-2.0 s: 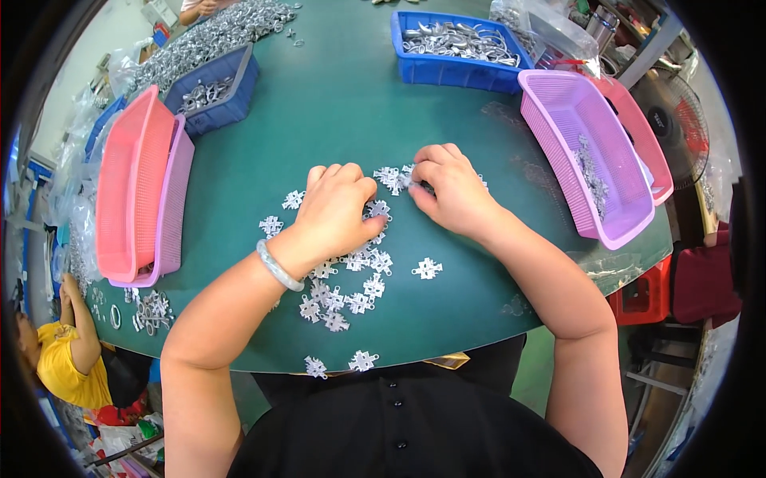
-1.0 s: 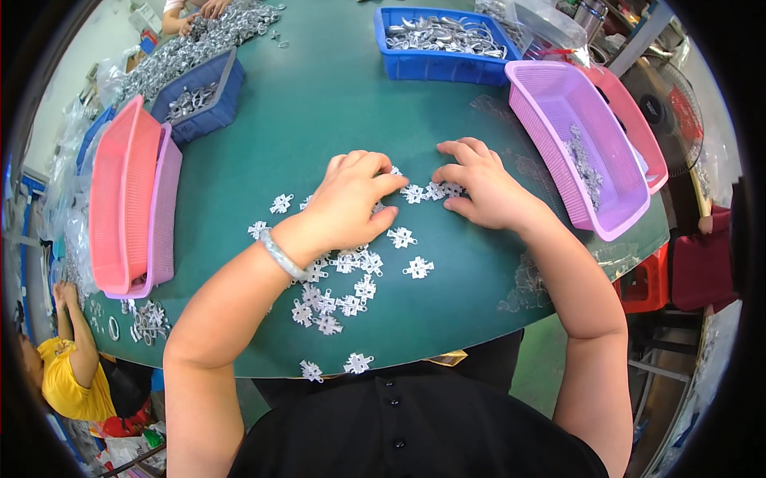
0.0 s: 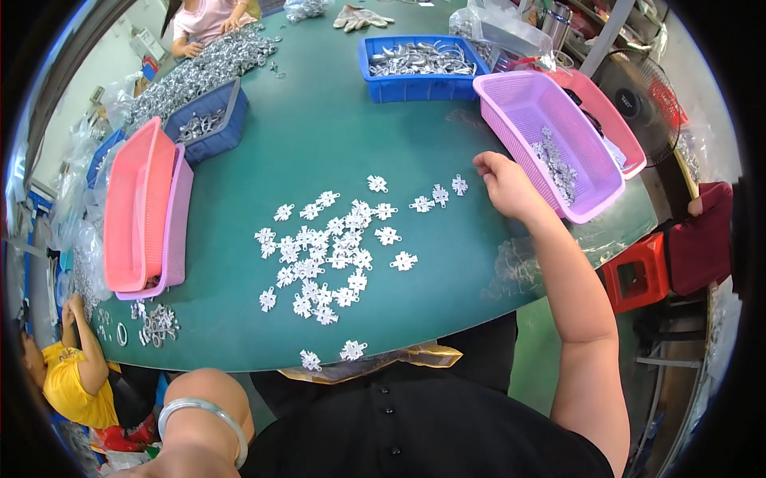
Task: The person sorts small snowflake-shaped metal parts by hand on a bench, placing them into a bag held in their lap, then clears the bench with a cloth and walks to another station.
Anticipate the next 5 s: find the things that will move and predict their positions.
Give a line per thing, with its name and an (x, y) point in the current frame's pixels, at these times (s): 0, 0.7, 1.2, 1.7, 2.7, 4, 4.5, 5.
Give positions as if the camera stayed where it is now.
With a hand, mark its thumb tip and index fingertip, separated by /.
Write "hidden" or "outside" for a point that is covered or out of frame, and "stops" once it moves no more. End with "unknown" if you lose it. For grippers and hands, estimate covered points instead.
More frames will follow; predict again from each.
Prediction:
yellow woven sack with white lining: (377, 363) (377, 363) (377, 363) (361, 349) (361, 347) (339, 353) (366, 350) (372, 362)
bunch of snowflake-shaped metal parts: (321, 281) (321, 281) (321, 281) (321, 281) (318, 299) (310, 323) (305, 311) (309, 295)
right hand: (481, 179)/(471, 163) (419, 221)/(415, 190) (405, 229)/(404, 193) (376, 272)/(381, 224) (345, 336)/(345, 289) (338, 377)/(329, 335) (320, 333)/(296, 288) (319, 327)/(298, 283)

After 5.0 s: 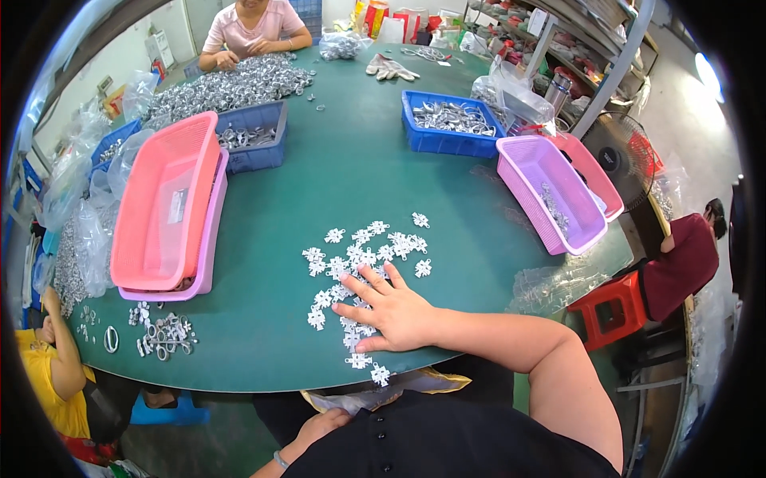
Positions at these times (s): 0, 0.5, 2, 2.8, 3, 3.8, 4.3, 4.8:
yellow woven sack with white lining: (383, 392) (382, 394) (376, 395) (349, 397) (349, 397) (342, 399) (336, 395) (377, 389)
bunch of snowflake-shaped metal parts: (361, 313) (362, 312) (363, 349) (365, 358) (364, 358) (361, 364) hidden hidden
bunch of snowflake-shaped metal parts: (377, 244) (377, 244) (377, 244) (377, 244) (377, 244) (377, 244) (377, 244) (353, 254)
right hand: (357, 348)/(337, 305) (359, 348)/(338, 305) (365, 382)/(342, 342) (370, 394)/(348, 363) (368, 396)/(347, 365) (373, 399)/(351, 379) (384, 412)/(363, 405) (369, 251)/(371, 212)

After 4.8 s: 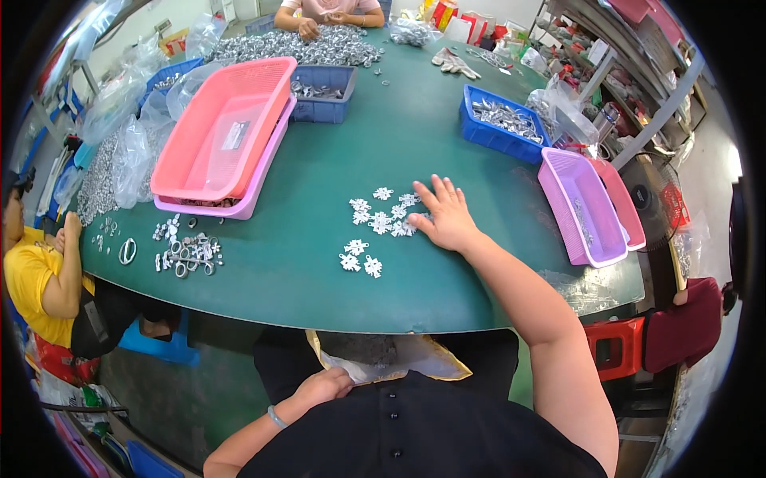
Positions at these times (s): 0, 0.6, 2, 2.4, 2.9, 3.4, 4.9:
yellow woven sack with white lining: (383, 356) (383, 355) (381, 354) (357, 358) (378, 350) (379, 342) (357, 350)
bunch of snowflake-shaped metal parts: (393, 219) (372, 260) (350, 249) (365, 314) hidden hidden hidden
left hand: (345, 391)/(347, 389) (348, 389)/(349, 384) (348, 389)/(350, 385) (348, 385)/(348, 380) (348, 379)/(349, 370) (342, 369)/(341, 361) (314, 372)/(305, 368)
right hand: (408, 219)/(417, 185) (380, 290)/(384, 254) (331, 275)/(333, 245) (358, 354)/(352, 331) (423, 360)/(424, 340) (436, 353)/(452, 354) (409, 335)/(409, 328)

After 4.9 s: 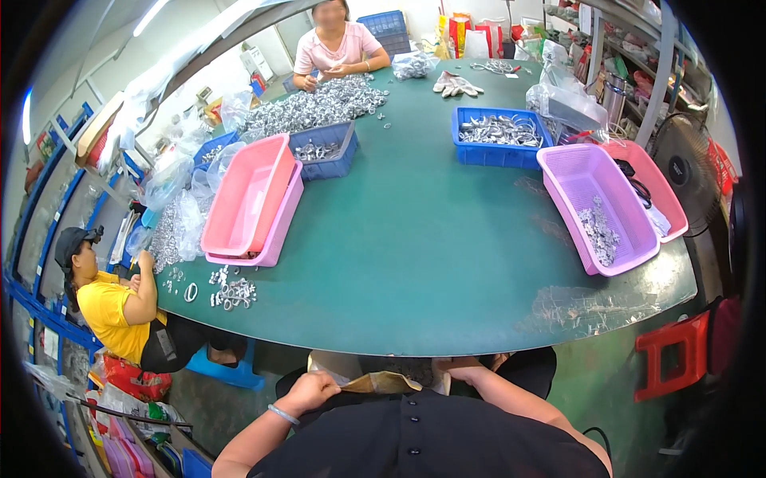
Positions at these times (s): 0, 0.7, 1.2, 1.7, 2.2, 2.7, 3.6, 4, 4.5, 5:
left hand: (339, 390)/(332, 386) (333, 372)/(335, 368) (340, 377)/(343, 368) (344, 381)/(349, 380) (366, 393)/(374, 396) (377, 403)/(382, 399) (382, 385)/(385, 387) (382, 390)/(382, 394) (315, 395)/(326, 390) (284, 388)/(297, 374)
right hand: (432, 360)/(437, 353) (438, 396)/(431, 390) (440, 396)/(436, 389) (445, 393)/(442, 391) (436, 387)/(436, 390) (430, 391)/(427, 389) (431, 375)/(428, 372) (429, 368)/(428, 373) (482, 397)/(468, 364) (538, 306)/(527, 260)

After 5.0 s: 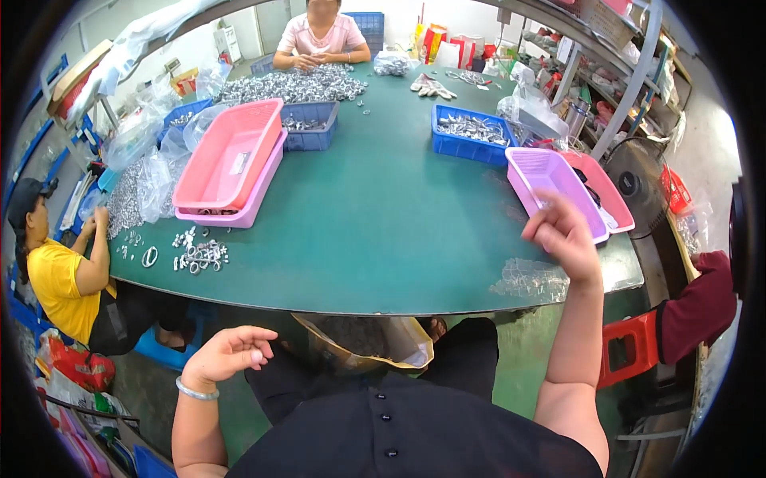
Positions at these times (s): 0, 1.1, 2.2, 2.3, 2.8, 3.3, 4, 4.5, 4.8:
yellow woven sack with white lining: (365, 342) (344, 340) (339, 343) (338, 342) (338, 341) (363, 340) stops
left hand: (262, 356)/(274, 342) (274, 348)/(275, 357) (274, 329)/(273, 344) (272, 332)/(271, 347) (277, 331)/(275, 354) (253, 328)/(246, 336) (284, 288)/(271, 262) (283, 290)/(273, 267) (283, 293)/(273, 268)
right hand: (520, 255)/(509, 219) (409, 315)/(415, 310) (400, 342)/(402, 357) (400, 341)/(400, 354) (394, 358)/(411, 356) (389, 309)/(370, 276) (440, 251)/(434, 209) (447, 229)/(459, 188) (454, 225)/(473, 185)

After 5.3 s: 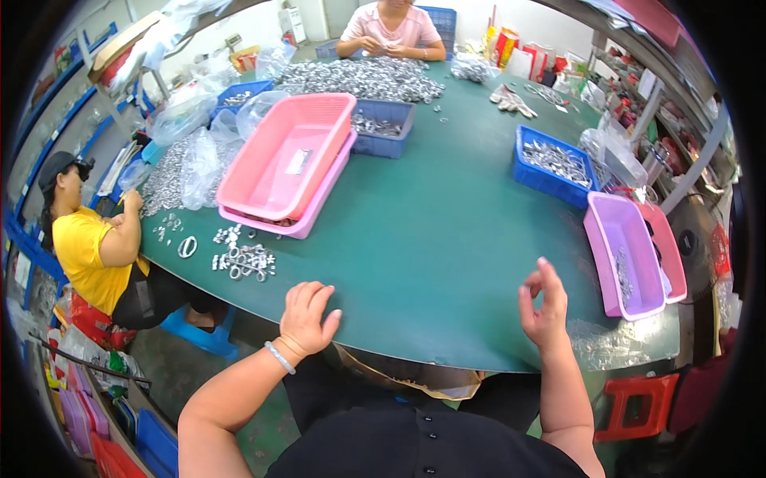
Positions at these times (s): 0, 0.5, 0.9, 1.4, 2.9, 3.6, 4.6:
right hand: (523, 289)/(541, 257) (516, 308)/(518, 290) (532, 323)/(541, 301) (478, 320)/(459, 283) (422, 366)/(414, 336) (410, 350)/(408, 320) (447, 339)/(446, 316)

